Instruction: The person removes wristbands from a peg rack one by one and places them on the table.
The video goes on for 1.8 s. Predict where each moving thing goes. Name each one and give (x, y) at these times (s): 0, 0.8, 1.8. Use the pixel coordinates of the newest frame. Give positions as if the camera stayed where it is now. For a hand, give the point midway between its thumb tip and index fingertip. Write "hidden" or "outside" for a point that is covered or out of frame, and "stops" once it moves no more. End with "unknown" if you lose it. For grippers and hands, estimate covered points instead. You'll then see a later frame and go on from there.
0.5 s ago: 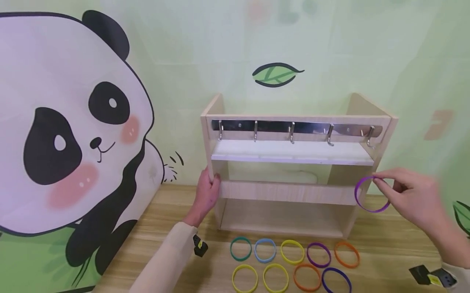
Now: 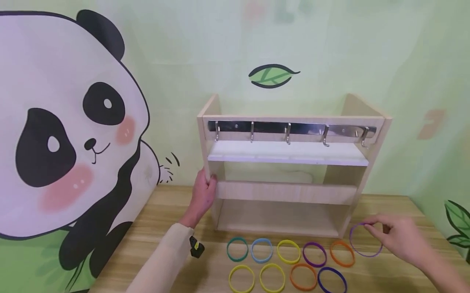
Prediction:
purple wristband: (366, 239) (369, 274) (365, 281)
right hand: (351, 220) (351, 251) (346, 260)

